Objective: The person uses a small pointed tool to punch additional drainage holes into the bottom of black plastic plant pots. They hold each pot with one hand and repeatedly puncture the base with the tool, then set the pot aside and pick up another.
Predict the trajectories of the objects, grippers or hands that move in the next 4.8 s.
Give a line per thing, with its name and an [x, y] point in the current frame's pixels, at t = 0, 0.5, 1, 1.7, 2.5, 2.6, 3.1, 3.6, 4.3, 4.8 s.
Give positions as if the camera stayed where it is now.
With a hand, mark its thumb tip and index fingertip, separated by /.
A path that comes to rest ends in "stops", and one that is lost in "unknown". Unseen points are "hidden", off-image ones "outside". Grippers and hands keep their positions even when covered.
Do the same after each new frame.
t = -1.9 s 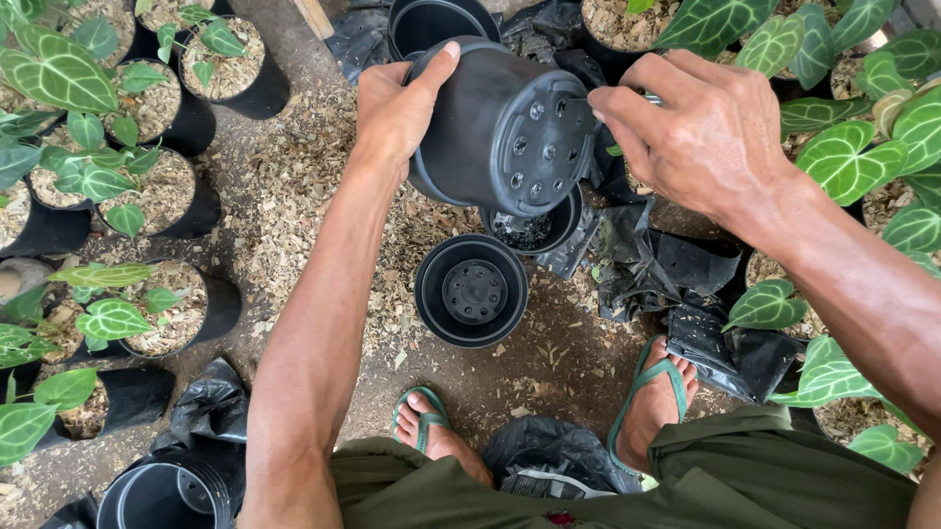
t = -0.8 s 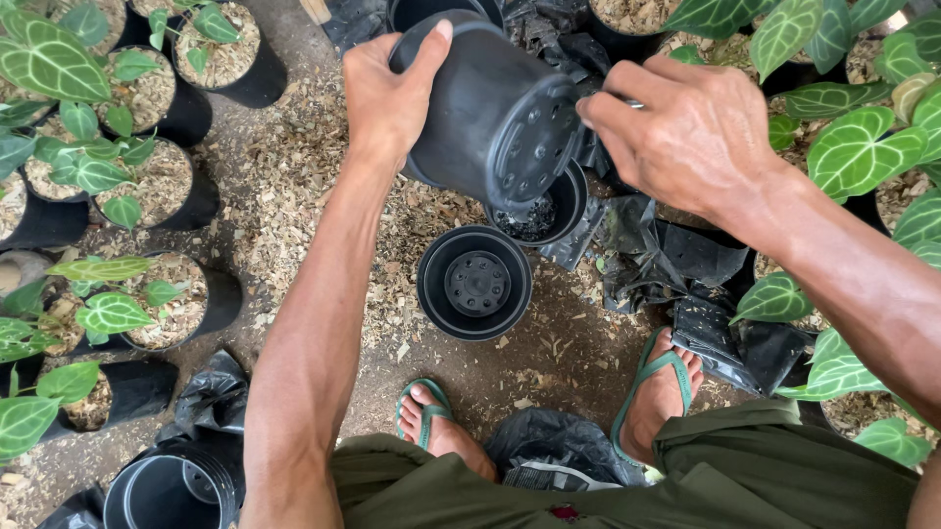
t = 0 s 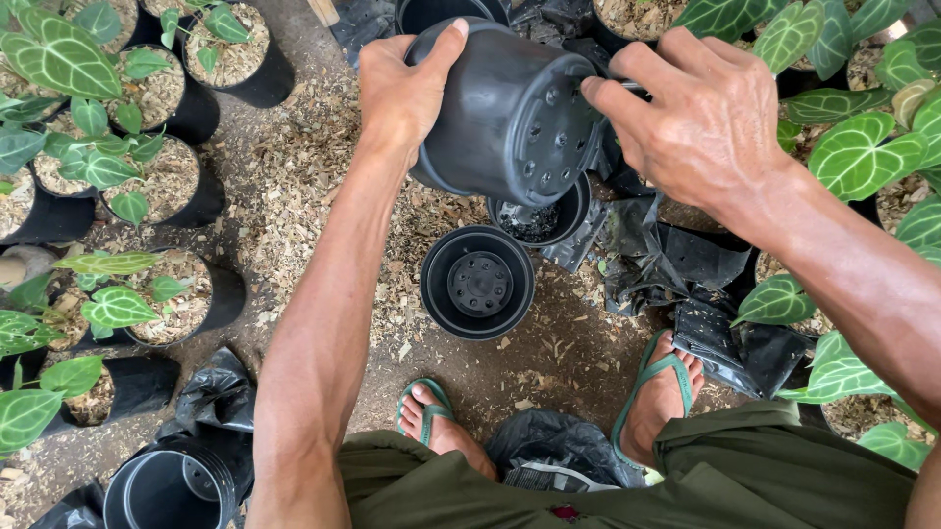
black plastic plant pot: [504, 112] [507, 111] [513, 113] [490, 95] [501, 110] [502, 107] [496, 109] [502, 102] [500, 109] [491, 104]
small pointed metal tool: [631, 87] [633, 98] [620, 116] [623, 148] [645, 84] [641, 83] [634, 113] [620, 117] [635, 157] [609, 133]
left hand: [460, 26]/[458, 51] [455, 33]/[464, 43] [453, 43]/[462, 64] [445, 52]/[446, 70] [437, 38]/[445, 62] [437, 37]/[445, 58] [427, 44]/[441, 71] [434, 59]/[449, 74] [441, 69]/[450, 86] [424, 54]/[438, 81]
right hand: [610, 105]/[602, 93] [612, 105]/[614, 98] [607, 115]/[605, 116] [593, 109]/[584, 128] [630, 103]/[616, 85] [631, 107]/[615, 86] [604, 112]/[609, 107] [597, 113]/[596, 120] [601, 113]/[596, 134] [599, 115]/[604, 124]

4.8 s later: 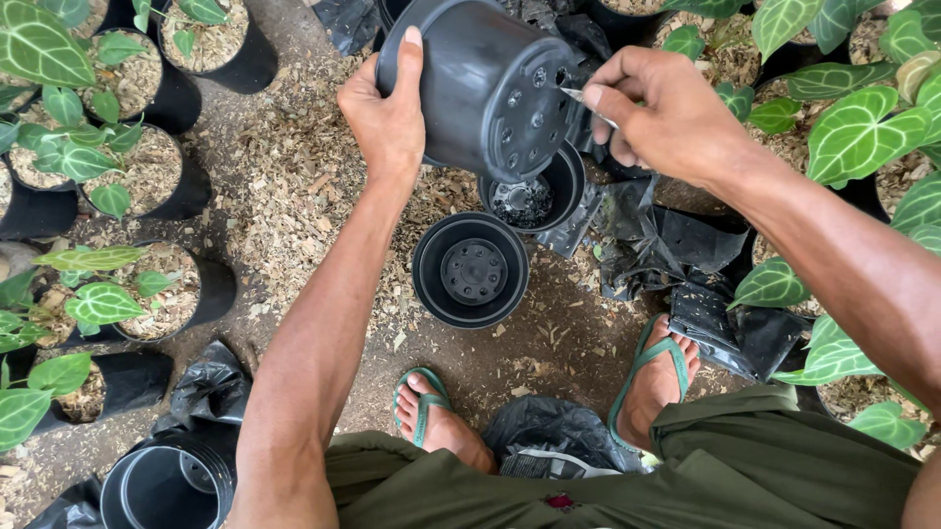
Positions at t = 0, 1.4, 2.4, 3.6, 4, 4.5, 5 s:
black plastic plant pot: [481, 87] [490, 115] [497, 129] [501, 130] [502, 131] [501, 126] [495, 125]
small pointed metal tool: [603, 115] [607, 77] [580, 77] [601, 83] [604, 84] [596, 89] [578, 109]
left hand: [409, 36]/[425, 64] [430, 50]/[432, 74] [436, 62]/[443, 94] [451, 60]/[448, 103] [457, 56]/[454, 100] [458, 53]/[455, 97] [455, 51]/[458, 87]
right hand: [592, 96]/[598, 105] [597, 100]/[593, 95] [580, 90]/[580, 79] [588, 91]/[580, 78] [593, 108]/[578, 97] [594, 119]/[572, 83] [572, 114]/[578, 109]

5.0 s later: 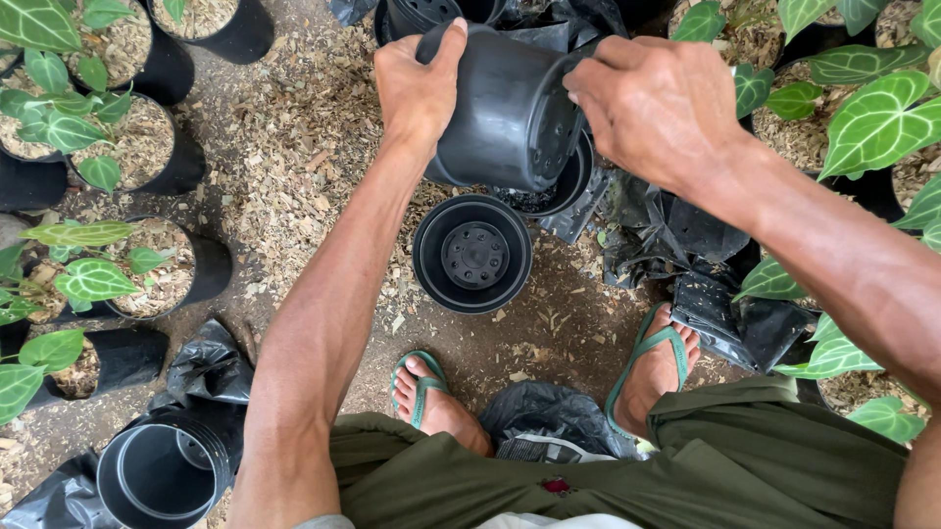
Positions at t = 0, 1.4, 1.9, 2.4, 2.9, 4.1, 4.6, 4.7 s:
black plastic plant pot: [500, 106] [511, 99] [510, 96] [511, 84] [513, 75] [536, 105] [528, 103] [528, 103]
small pointed metal tool: [588, 91] [592, 85] [585, 95] [584, 95] [631, 139] [650, 81] [633, 88] [633, 91]
left hand: [460, 25]/[462, 64] [467, 26]/[472, 49] [467, 23]/[474, 54] [457, 32]/[469, 72] [471, 32]/[476, 56] [481, 32]/[486, 72] [479, 27]/[485, 65] [477, 28]/[484, 63]
right hand: [582, 95]/[588, 91] [597, 96]/[594, 84] [595, 104]/[596, 93] [580, 103]/[580, 108] [593, 86]/[577, 115] [604, 102]/[614, 101] [602, 109]/[605, 99] [601, 113]/[608, 104]

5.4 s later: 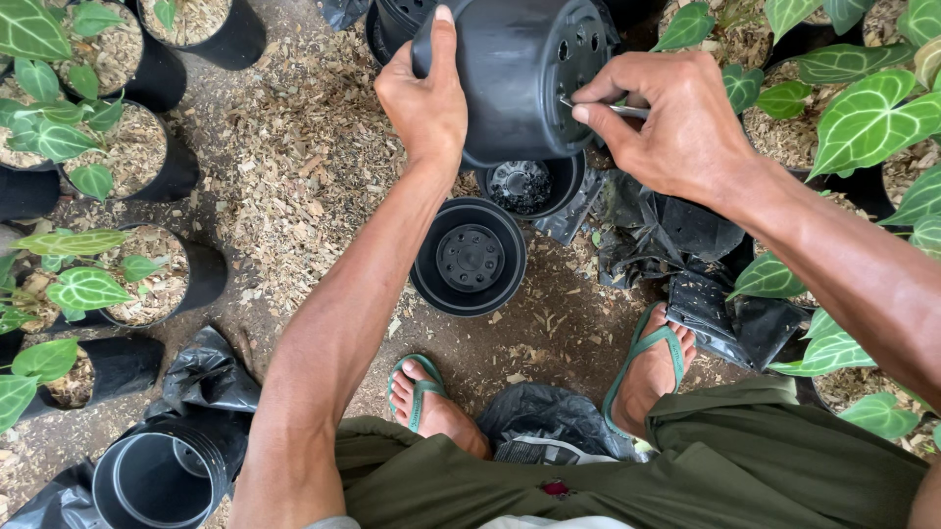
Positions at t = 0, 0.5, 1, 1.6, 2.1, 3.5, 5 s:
small pointed metal tool: [620, 109] [584, 98] [580, 91] [589, 95] [602, 104] [622, 64] [630, 69]
left hand: [441, 18]/[457, 53] [439, 14]/[450, 27] [448, 17]/[460, 63] [450, 20]/[462, 65] [465, 15]/[474, 41] [427, 9]/[451, 26] outside/[453, 9]
right hand: [582, 108]/[587, 102] [575, 99]/[574, 113] [577, 88]/[583, 104] [588, 93]/[599, 95] [584, 114]/[596, 104] [637, 69]/[625, 62] [614, 99]/[602, 92]

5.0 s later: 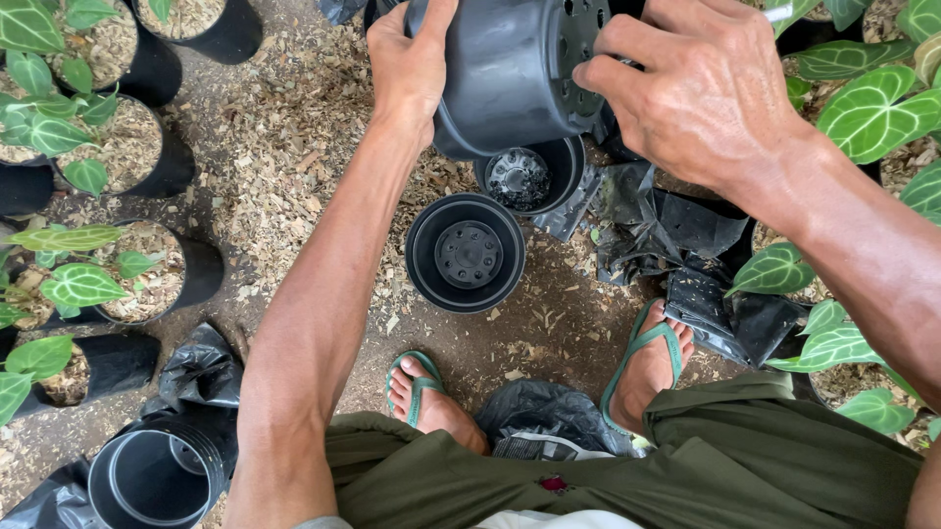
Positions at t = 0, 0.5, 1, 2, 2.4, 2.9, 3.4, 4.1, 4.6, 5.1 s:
black plastic plant pot: [512, 65] [514, 63] [513, 66] [505, 37] [508, 52] [522, 69] [503, 65] [468, 53] [480, 57] [484, 56]
small pointed metal tool: [635, 62] [614, 81] [629, 84] [616, 114] [651, 52] [608, 60] [610, 74] [584, 75] [622, 70] [612, 67]
left hand: outside/[459, 4] outside/[464, 0] outside/[463, 16] outside [448, 7]/[464, 20] [453, 10]/[473, 39] [438, 7]/[452, 28] outside/[405, 13] outside/[418, 9] outside/[423, 4]
right hand: [619, 92]/[607, 84] [607, 88]/[611, 84] [600, 99]/[601, 90] [598, 86]/[593, 105] [624, 69]/[636, 74] [600, 90]/[603, 94] [578, 96]/[588, 92] [605, 84]/[595, 73] [609, 91]/[591, 78] [611, 100]/[593, 78]

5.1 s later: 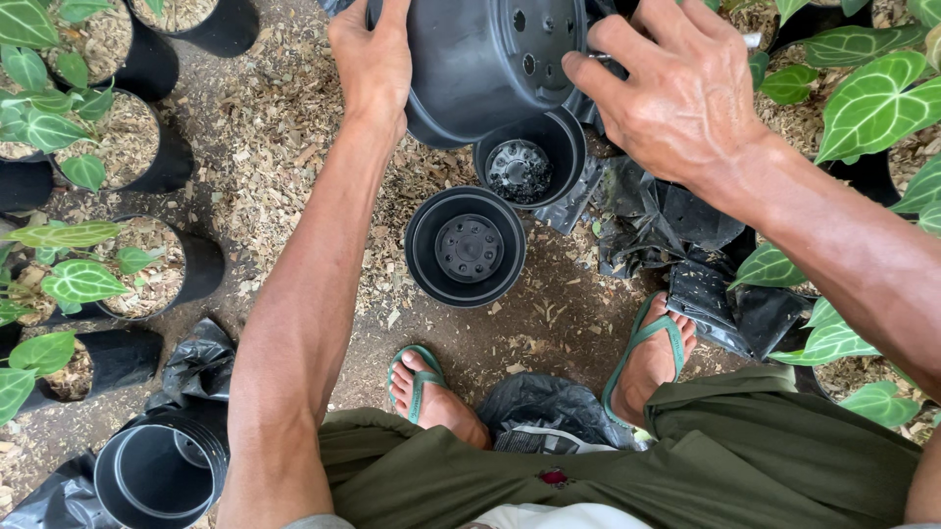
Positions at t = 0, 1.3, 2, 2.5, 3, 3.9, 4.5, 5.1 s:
black plastic plant pot: [481, 50] [477, 55] [478, 41] [496, 36] [492, 47] [455, 43] [470, 46] [477, 43]
small pointed metal tool: [606, 57] [612, 85] [584, 92] [601, 93] [624, 61] [589, 71] [637, 41] [634, 42]
left hand: outside outside/[424, 12] outside/[423, 3] outside/[449, 5] [431, 1]/[446, 17] outside/[379, 16] outside outside
right hand: [607, 91]/[587, 69] [587, 103]/[584, 91] [582, 96]/[580, 97] [593, 74]/[586, 91] [597, 87]/[611, 87] [585, 89]/[579, 87] [612, 63]/[599, 58] [630, 64]/[604, 55]

